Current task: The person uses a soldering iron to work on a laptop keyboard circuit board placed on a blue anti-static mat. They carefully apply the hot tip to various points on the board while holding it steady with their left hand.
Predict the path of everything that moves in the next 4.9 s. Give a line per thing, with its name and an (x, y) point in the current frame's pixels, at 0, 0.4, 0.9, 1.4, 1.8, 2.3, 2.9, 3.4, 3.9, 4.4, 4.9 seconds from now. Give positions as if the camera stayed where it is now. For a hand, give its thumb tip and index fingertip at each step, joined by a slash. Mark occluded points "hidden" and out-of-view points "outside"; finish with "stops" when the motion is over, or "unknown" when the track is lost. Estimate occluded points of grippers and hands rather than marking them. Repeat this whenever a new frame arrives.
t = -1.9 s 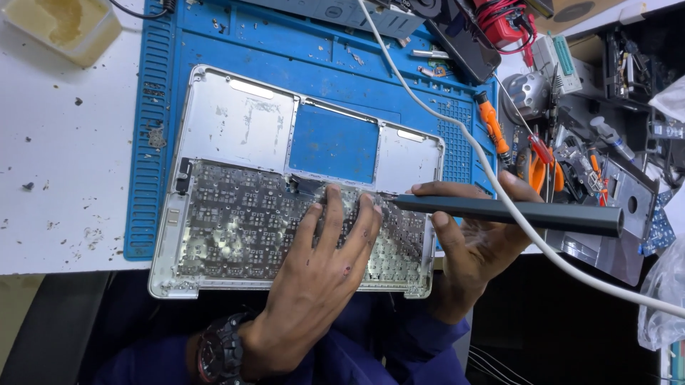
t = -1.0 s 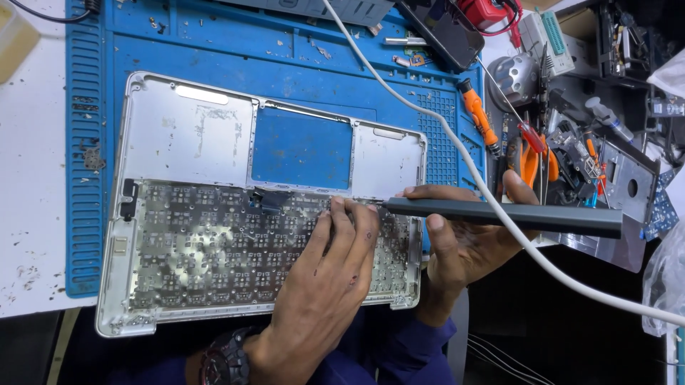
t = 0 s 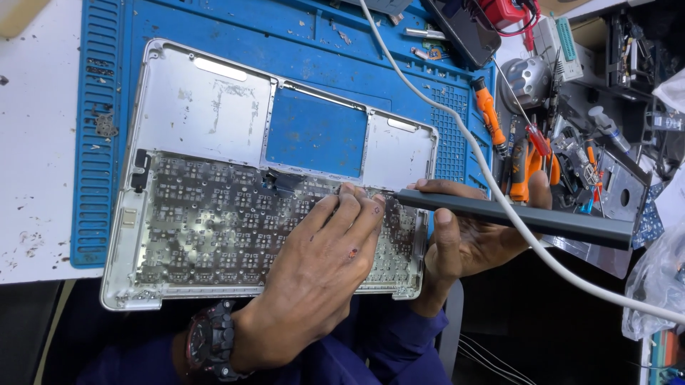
grey pen-shaped electric screwdriver: (512, 216) (509, 214) (498, 220) (485, 236) (499, 210) (497, 207) (493, 207) (490, 204) (587, 284) (566, 273) (553, 236)
left hand: (352, 271)/(381, 196) (349, 272)/(381, 198) (349, 270)/(381, 199) (349, 274)/(378, 204) (345, 279)/(379, 206) (349, 278)/(376, 208) (349, 278)/(381, 204) (350, 272)/(382, 204) (344, 261)/(376, 208) (369, 258)/(383, 210) (371, 254)/(385, 215)
right hand: (437, 210)/(525, 185) (426, 212)/(517, 186) (429, 209)/(512, 183) (421, 216)/(444, 203) (419, 203)/(456, 191) (417, 201)/(458, 189) (417, 205)/(452, 189) (416, 209)/(449, 193) (512, 252)/(578, 252) (548, 234)/(563, 235) (537, 204)/(545, 193)

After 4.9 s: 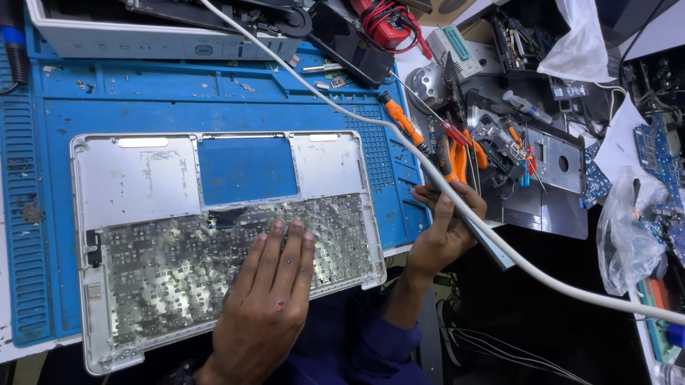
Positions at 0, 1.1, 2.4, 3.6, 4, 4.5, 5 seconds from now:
grey pen-shaped electric screwdriver: (469, 217) (466, 216) (477, 224) (467, 217) (461, 217) (432, 186) (435, 184)
left hand: (306, 271)/(311, 233) (342, 288)/(348, 246) (351, 291)/(369, 252) stops
right hand: (448, 192)/(454, 181) (446, 195)/(448, 186) (450, 195)/(452, 185) (448, 192)/(458, 180) (455, 184)/(457, 168) (418, 154)/(417, 159) (422, 153)/(420, 157)

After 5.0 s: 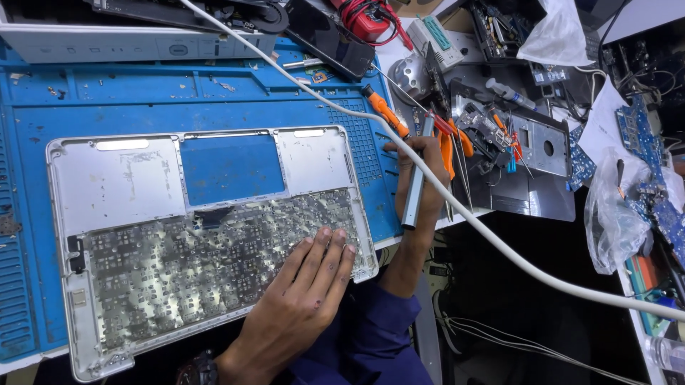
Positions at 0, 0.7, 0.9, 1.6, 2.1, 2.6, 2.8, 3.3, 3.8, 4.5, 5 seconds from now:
grey pen-shaped electric screwdriver: (418, 174) (421, 172) (424, 172) (413, 167) (418, 168) (446, 180) (445, 180) (426, 176) (455, 184) (472, 162) (475, 167)
right hand: (403, 145)/(403, 148) (408, 143)/(407, 143) (409, 143)/(409, 142) (397, 141)/(401, 139) (400, 141)/(403, 140) (446, 157)/(445, 128) (425, 147)/(439, 128) (409, 143)/(408, 131) (439, 151)/(456, 139) (427, 143)/(420, 146) (434, 149)/(426, 147)

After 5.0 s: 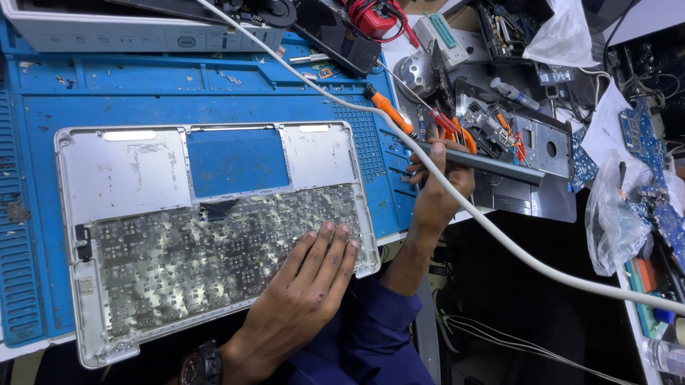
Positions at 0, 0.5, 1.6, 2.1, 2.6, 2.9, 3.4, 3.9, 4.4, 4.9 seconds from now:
grey pen-shaped electric screwdriver: (479, 163) (456, 234) (401, 271) (406, 230) (419, 245) (434, 267) (429, 263) (422, 264) (422, 272) (417, 270)
left hand: (341, 276)/(354, 242) (327, 281)/(328, 249) (282, 278)/(279, 266) (285, 280)/(279, 274) (287, 281)/(283, 277) (284, 278)/(283, 277) (287, 278)/(287, 273) (284, 277)/(285, 276) stops
right hand: (439, 143)/(430, 142) (426, 229)/(411, 211) (379, 281)/(374, 256) (390, 258)/(414, 199) (379, 271)/(433, 214) (380, 283)/(448, 238) (379, 279)/(434, 238) (375, 282)/(423, 244) (375, 287)/(423, 253) (370, 286)/(417, 253)

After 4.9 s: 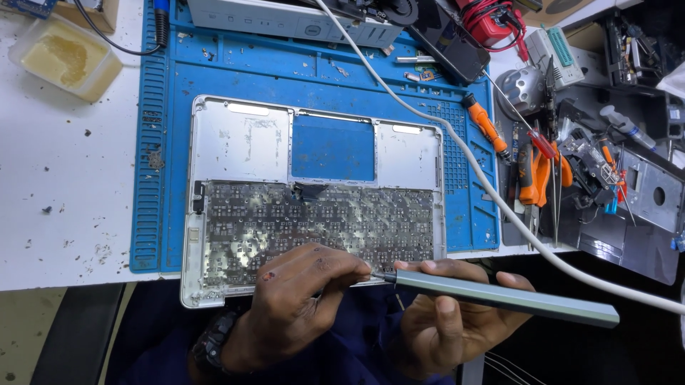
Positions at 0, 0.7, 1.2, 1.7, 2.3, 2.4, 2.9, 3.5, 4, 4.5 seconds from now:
grey pen-shaped electric screwdriver: (503, 297) (515, 291) (501, 267) (446, 249) (432, 245) (431, 245) (417, 264) (420, 241) (419, 236) (422, 236)
left hand: (364, 271)/(365, 271) (372, 286)/(361, 267) (326, 261)/(332, 248) (318, 258)/(321, 242) (318, 265)/(324, 243) (319, 264)/(324, 243) (314, 260)/(319, 241) (312, 257)/(318, 240) (313, 256)/(318, 241) (318, 255)/(318, 242)
right hand: (448, 301)/(504, 279) (457, 291)/(523, 268) (434, 262)/(528, 238) (385, 247)/(441, 221) (372, 242)/(415, 224) (371, 242)/(415, 224) (355, 255)/(383, 238) (357, 244)/(383, 227) stops

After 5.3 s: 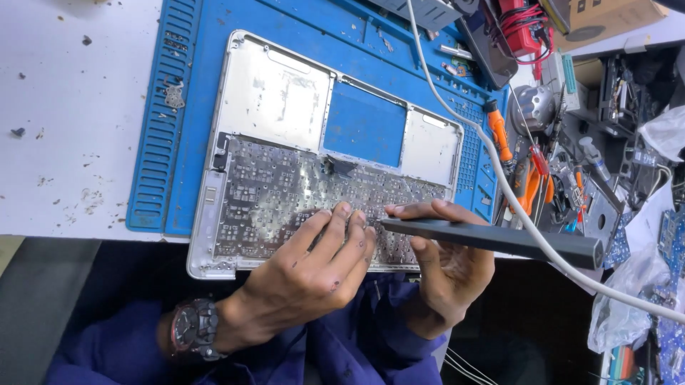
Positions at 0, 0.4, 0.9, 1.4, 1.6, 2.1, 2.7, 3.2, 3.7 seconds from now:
grey pen-shaped electric screwdriver: (490, 238) (492, 240) (528, 253) (519, 223) (519, 227) (499, 246) (500, 246) (486, 254) (483, 255)
right hand: (417, 240)/(439, 205) (423, 241)/(447, 210) (465, 246)/(497, 231) (454, 223)/(534, 191) (450, 231)/(516, 201) (427, 237)/(472, 227) (425, 237)/(471, 228) (408, 236)/(457, 237) (405, 239)/(447, 235)

